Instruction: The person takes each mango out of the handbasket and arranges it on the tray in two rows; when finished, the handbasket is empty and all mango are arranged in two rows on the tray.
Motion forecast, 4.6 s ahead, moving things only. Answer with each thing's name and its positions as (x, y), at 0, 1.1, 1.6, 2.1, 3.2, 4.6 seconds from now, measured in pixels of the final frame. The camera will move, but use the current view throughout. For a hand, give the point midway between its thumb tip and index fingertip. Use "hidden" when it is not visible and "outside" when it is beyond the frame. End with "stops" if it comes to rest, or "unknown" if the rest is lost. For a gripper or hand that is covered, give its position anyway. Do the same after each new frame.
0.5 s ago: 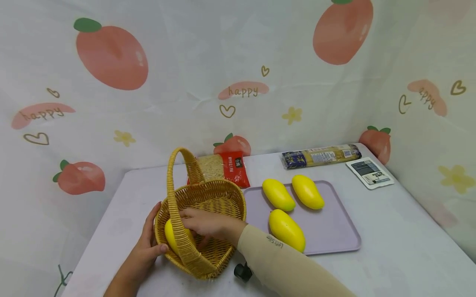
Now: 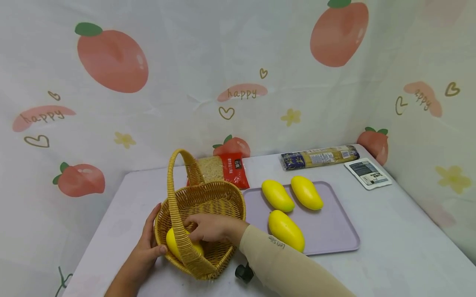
yellow mango: (183, 243) (193, 219) (213, 214) (242, 217) (313, 200) (323, 227)
right hand: (181, 240) (183, 216) (206, 211) (236, 214) (311, 193) (319, 221)

